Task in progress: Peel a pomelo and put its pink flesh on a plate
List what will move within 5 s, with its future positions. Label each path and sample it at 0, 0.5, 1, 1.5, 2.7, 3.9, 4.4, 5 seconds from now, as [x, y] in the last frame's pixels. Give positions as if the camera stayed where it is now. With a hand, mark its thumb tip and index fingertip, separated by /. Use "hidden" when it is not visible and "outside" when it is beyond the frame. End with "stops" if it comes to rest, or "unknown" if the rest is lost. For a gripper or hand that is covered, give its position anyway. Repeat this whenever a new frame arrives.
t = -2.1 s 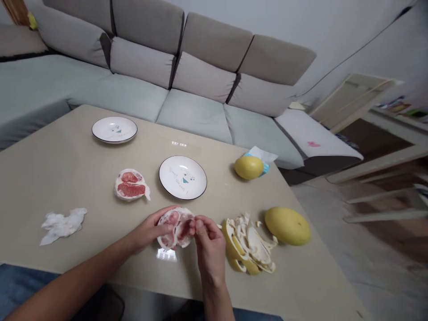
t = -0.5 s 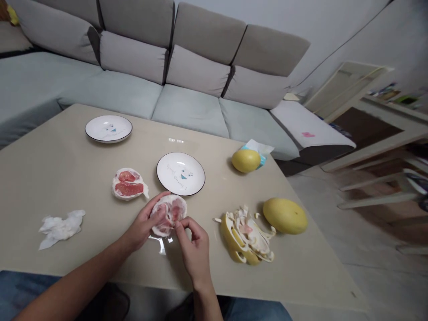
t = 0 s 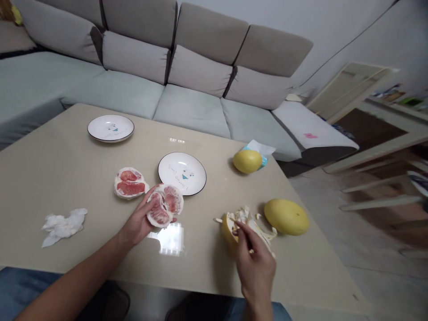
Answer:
peeled pomelo half: [165, 205] [169, 210] [171, 213] [170, 212] [174, 216] [172, 214] stops
left hand: [156, 197]/[159, 184] [163, 204]/[166, 188] [165, 206]/[168, 191] [162, 204]/[166, 189] [169, 213]/[173, 198] [162, 205]/[166, 190] [158, 200]/[161, 187] [162, 202]/[165, 189]
right hand: [238, 231]/[235, 224] [201, 232]/[203, 221] [180, 222]/[176, 227] [229, 227]/[225, 221] [182, 215]/[180, 218] [196, 217]/[193, 224] [230, 222]/[228, 227] [208, 226]/[205, 219]

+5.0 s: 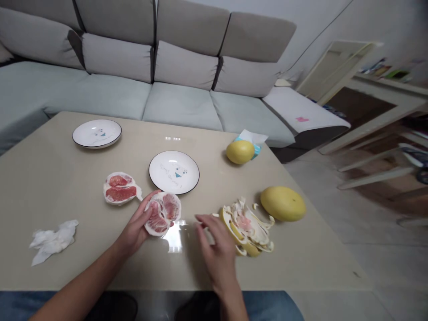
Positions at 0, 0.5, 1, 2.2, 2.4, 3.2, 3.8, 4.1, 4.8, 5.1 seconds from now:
left hand: [152, 205]/[156, 191] [156, 208]/[159, 193] [156, 206]/[161, 195] [166, 223]/[171, 209] [166, 225]/[171, 210] [157, 218]/[159, 204] [151, 205]/[156, 193] [152, 206]/[157, 194] [162, 221]/[162, 197] [162, 220]/[162, 197]
right hand: [201, 225]/[198, 218] [178, 217]/[176, 220] [188, 183]/[184, 182] [178, 217]/[174, 221] [179, 219]/[176, 221] [218, 209]/[217, 213] [233, 219]/[229, 213] [251, 219]/[249, 214] [183, 213]/[178, 215] [188, 213]/[182, 216]

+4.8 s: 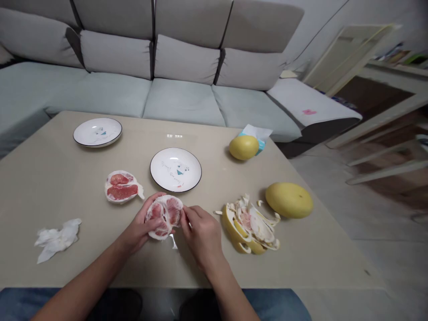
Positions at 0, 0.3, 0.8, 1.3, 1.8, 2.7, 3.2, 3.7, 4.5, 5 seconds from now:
peeled pomelo half: [165, 217] [166, 217] [166, 218] [166, 217] [158, 209] [162, 212] [160, 209] [159, 208] [162, 214] [162, 215]
right hand: [185, 211]/[179, 213] [190, 211]/[183, 214] [188, 214]/[184, 218] [187, 214]/[187, 214] [194, 215]/[193, 219] [177, 221]/[175, 226] [178, 215]/[174, 212] [214, 219]/[213, 222] [278, 234]/[277, 232] [273, 229]/[277, 224]

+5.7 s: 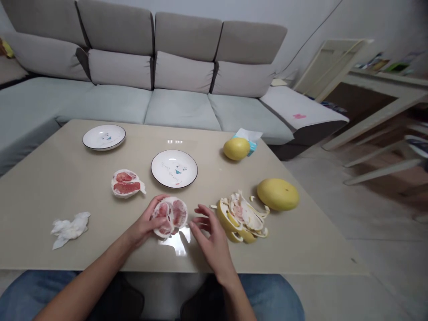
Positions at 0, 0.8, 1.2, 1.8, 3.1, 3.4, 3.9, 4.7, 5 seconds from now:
peeled pomelo half: [170, 217] [177, 250] [183, 237] [179, 231] [189, 239] [190, 240] [191, 242] [183, 222] [179, 222]
left hand: [166, 219]/[167, 199] [181, 251]/[189, 231] [188, 239]/[193, 223] [181, 232]/[181, 216] [184, 231]/[185, 221] [186, 234]/[188, 220] [191, 237]/[192, 224] [178, 224]/[178, 208] [176, 221]/[171, 206]
right hand: [194, 222]/[198, 210] [192, 249]/[185, 235] [196, 237]/[189, 224] [187, 229]/[189, 218] [194, 237]/[202, 233] [202, 234]/[207, 228] [202, 241]/[208, 241] [191, 222]/[198, 218] [189, 220]/[188, 222]

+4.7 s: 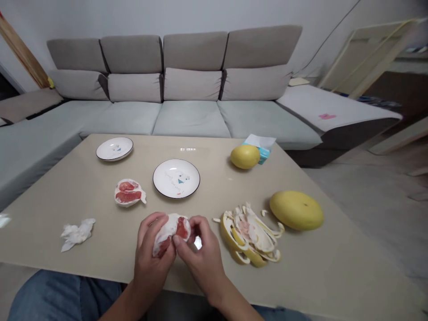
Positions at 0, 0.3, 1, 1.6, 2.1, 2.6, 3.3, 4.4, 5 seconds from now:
peeled pomelo half: [171, 235] [169, 235] [170, 239] [171, 242] [171, 243] [167, 245] [170, 243] [170, 241] [166, 243]
left hand: [168, 236]/[167, 220] [167, 233]/[163, 217] [168, 234]/[163, 217] [170, 244]/[168, 223] [170, 249]/[171, 228] [165, 242]/[162, 223] [168, 246]/[169, 225] [169, 244]/[165, 225] [166, 238]/[161, 223]
right hand: [179, 235]/[187, 232] [178, 234]/[177, 235] [176, 236]/[178, 221] [180, 237]/[174, 225] [180, 244]/[174, 227] [172, 238]/[172, 229] [180, 241]/[174, 226] [176, 248]/[176, 235] [175, 249]/[171, 233]

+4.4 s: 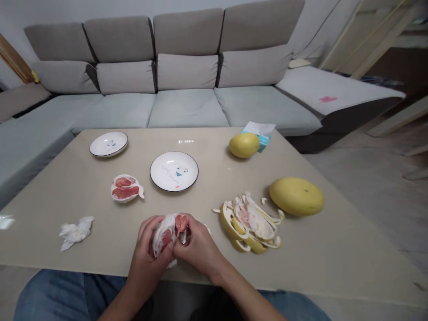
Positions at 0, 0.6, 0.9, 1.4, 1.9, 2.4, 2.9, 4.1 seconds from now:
left hand: [168, 238]/[164, 219] [165, 233]/[159, 217] [166, 239]/[161, 219] [167, 241]/[164, 222] [165, 240]/[161, 220] [159, 229]/[153, 212] [163, 234]/[158, 214] [160, 226]/[154, 210]
right hand: [176, 242]/[175, 229] [175, 243]/[169, 228] [172, 247]/[171, 231] [175, 244]/[175, 234] [177, 243]/[173, 232] [173, 244]/[169, 221] [171, 242]/[172, 228] [172, 233]/[171, 214]

